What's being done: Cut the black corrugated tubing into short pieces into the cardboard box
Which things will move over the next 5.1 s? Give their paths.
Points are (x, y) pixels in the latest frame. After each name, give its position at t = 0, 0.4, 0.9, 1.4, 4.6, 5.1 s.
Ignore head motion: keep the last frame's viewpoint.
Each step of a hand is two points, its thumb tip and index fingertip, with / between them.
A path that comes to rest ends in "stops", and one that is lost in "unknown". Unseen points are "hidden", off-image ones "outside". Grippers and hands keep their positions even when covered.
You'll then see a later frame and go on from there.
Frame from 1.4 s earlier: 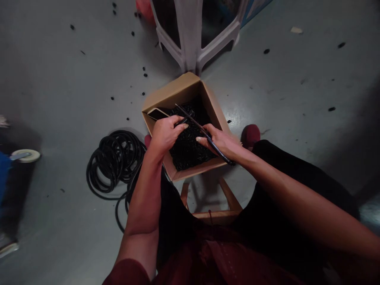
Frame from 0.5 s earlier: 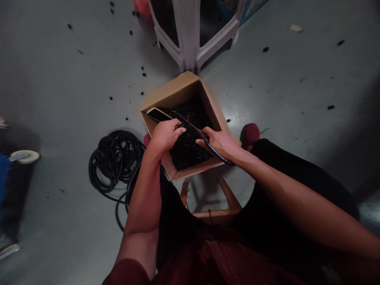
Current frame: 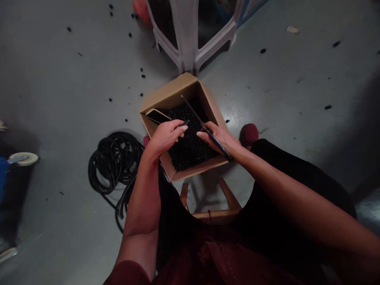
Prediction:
large black scissors: (204, 126) (214, 112) (224, 112) (220, 111) (210, 268) (217, 250)
long black corrugated tubing: (185, 123) (198, 132) (202, 128) (202, 128) outside (155, 278)
left hand: (186, 128)/(188, 129) (201, 140)/(208, 131) (199, 133)/(201, 130) (197, 132)/(199, 130) unknown
right hand: (197, 134)/(202, 133) (201, 125)/(206, 121) (209, 119)/(215, 113) (209, 122)/(211, 117) (193, 278)/(204, 244) (194, 257)/(206, 227)

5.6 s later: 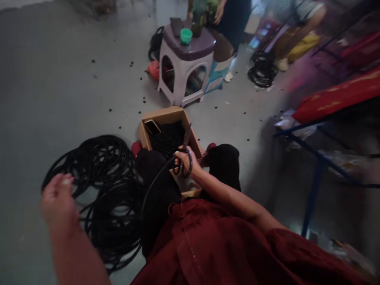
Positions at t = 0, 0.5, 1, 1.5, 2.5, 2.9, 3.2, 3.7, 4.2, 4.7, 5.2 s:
large black scissors: (185, 149) (196, 129) (198, 123) (191, 117) (192, 120) (190, 122) (191, 123) (189, 125) stops
long black corrugated tubing: (156, 179) (182, 135) (190, 129) (183, 124) (180, 119) (175, 113) (178, 113) (180, 114) (180, 115) (182, 118) (181, 119)
right hand: (175, 153)/(180, 148) (187, 128)/(192, 127) (192, 122)/(194, 123) (184, 118)/(185, 118) (187, 124)/(187, 122) (186, 124)/(185, 124) (186, 126)/(186, 125) (185, 129)/(186, 128) (185, 130)/(187, 128) (186, 130)/(187, 128) (189, 130)/(189, 130)

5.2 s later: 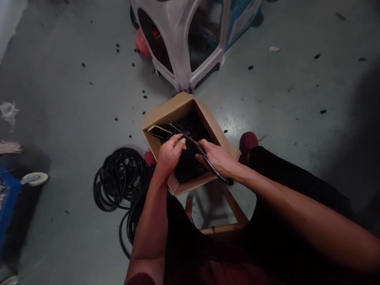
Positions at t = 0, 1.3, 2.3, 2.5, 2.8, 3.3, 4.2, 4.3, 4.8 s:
long black corrugated tubing: (182, 138) (182, 146) (175, 134) (174, 133) (175, 133) (179, 135) (182, 138) stops
left hand: (184, 139)/(187, 139) (184, 147)/(182, 157) (176, 138)/(178, 133) (175, 136)/(176, 131) (178, 135)/(175, 133) (182, 137)/(180, 135) (187, 140)/(183, 139) (188, 140)/(185, 140) (187, 141)/(186, 141)
right hand: (199, 155)/(200, 152) (203, 159)/(203, 157) (194, 156)/(197, 146) (193, 160)/(195, 149) (192, 161)/(195, 151) (192, 161)/(196, 151) (193, 160)/(197, 148) (193, 159)/(197, 148) (198, 156)/(199, 150)

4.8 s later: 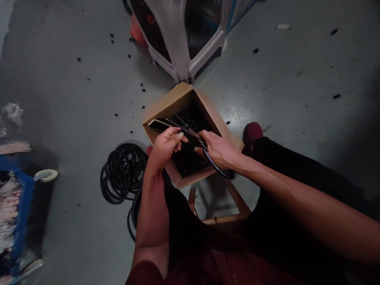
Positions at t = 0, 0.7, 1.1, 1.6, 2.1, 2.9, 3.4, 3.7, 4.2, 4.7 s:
large black scissors: (197, 137) (197, 137) (197, 139) (197, 142) (203, 131) (198, 137) stops
left hand: (185, 133)/(185, 134) (183, 135)/(184, 144) (182, 136)/(182, 142) (181, 140)/(180, 149) (177, 133)/(182, 133) (176, 129)/(179, 129) (180, 131)/(183, 132) (181, 131)/(184, 130) stops
right hand: (198, 149)/(199, 143) (200, 146)/(200, 142) (201, 147)/(201, 144) (203, 149)/(202, 147) (200, 140)/(200, 136) (193, 147)/(196, 141) (193, 150)/(196, 141) (192, 151)/(195, 142) (194, 150)/(197, 142) (195, 148)/(198, 144)

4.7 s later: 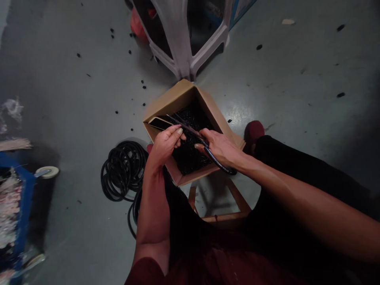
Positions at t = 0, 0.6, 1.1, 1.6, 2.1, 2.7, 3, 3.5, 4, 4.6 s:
left hand: (184, 129)/(187, 129) (183, 133)/(183, 144) (183, 133)/(182, 146) (186, 135)/(187, 132) (185, 134)/(186, 131) (184, 134)/(186, 134) (181, 133)/(185, 127) (182, 131)/(183, 128) (181, 131)/(183, 126) (182, 133)/(185, 130)

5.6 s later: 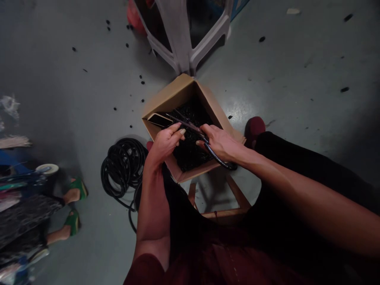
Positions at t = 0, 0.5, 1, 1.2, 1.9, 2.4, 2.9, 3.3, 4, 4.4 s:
large black scissors: (199, 131) (198, 129) (199, 130) (198, 130) (198, 132) (199, 135) (205, 125) (204, 121) (203, 126) (202, 128)
long black corrugated tubing: (181, 127) (180, 126) (181, 126) (180, 127) (179, 128) (180, 131) (183, 129) (194, 136) (192, 132) (167, 124)
left hand: (184, 130)/(186, 127) (181, 127)/(186, 131) (184, 129)/(186, 129) (183, 129)/(185, 127) (181, 130)/(183, 128) (182, 133)/(182, 140) (188, 134)/(190, 129) (195, 142)/(199, 137) (192, 138)/(192, 131) (168, 128)/(172, 126)
right hand: (199, 142)/(200, 136) (200, 140)/(202, 135) (198, 142)/(201, 134) (198, 141)/(201, 135) (200, 141)/(202, 137) (200, 143)/(203, 140) (198, 133)/(199, 129) (195, 134)/(196, 122) unknown

